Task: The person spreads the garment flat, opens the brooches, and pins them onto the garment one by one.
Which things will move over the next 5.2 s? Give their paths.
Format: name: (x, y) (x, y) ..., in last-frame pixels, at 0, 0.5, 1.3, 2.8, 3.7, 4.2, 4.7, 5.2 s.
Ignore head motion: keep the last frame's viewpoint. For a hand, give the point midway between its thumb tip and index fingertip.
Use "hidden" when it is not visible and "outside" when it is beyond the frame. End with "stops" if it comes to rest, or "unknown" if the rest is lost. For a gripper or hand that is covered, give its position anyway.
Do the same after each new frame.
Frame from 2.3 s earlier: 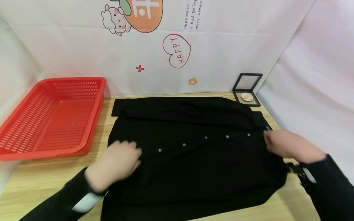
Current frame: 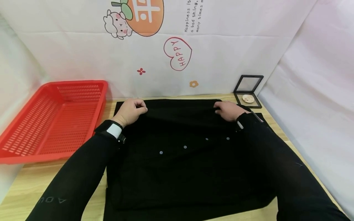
left hand: (149, 111) (145, 117) (200, 111) (210, 125) (180, 115) (158, 111) (149, 100) (140, 103)
right hand: (218, 112) (240, 112) (233, 114) (247, 109) (225, 108) (214, 109) (217, 103) (217, 112)

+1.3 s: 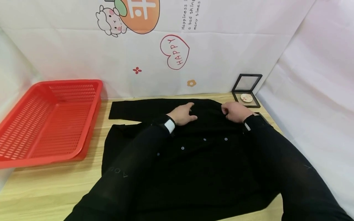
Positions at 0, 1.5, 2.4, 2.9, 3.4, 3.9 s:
left hand: (198, 111) (208, 126) (177, 115) (154, 111) (146, 100) (136, 102)
right hand: (231, 114) (246, 109) (223, 108) (212, 109) (215, 103) (215, 112)

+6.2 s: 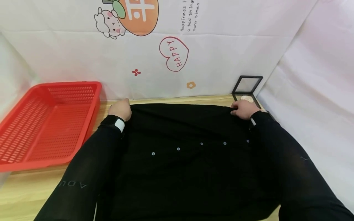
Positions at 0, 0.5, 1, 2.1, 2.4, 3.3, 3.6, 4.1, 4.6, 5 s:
left hand: (131, 107) (133, 107) (152, 118) (156, 113) (158, 113) (139, 98) (145, 97) (143, 110) (139, 112) (133, 105)
right hand: (235, 111) (241, 107) (257, 117) unknown

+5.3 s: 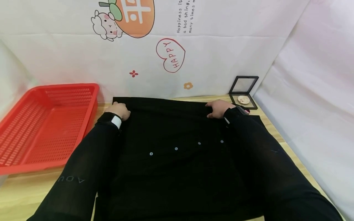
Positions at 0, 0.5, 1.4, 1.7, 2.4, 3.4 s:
left hand: (130, 109) (131, 107) (142, 108) (141, 106) (138, 107) (141, 107)

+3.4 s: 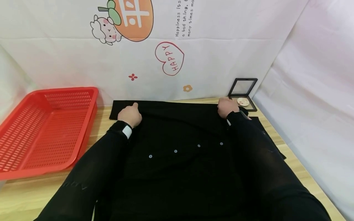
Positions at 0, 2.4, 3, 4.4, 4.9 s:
right hand: (223, 106) (164, 128) (129, 118) (136, 120) unknown

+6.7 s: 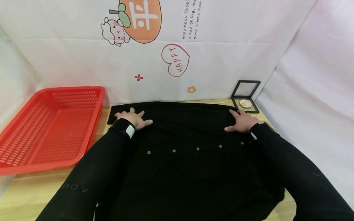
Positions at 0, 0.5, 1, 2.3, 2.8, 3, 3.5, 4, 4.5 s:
left hand: (151, 117) (144, 113) (137, 116) (128, 115) (130, 114) (131, 108) (132, 109) (135, 110) (138, 108)
right hand: (231, 119) (225, 115) (207, 107) (201, 109) (201, 110) (201, 110) (203, 109) (219, 112) (219, 109)

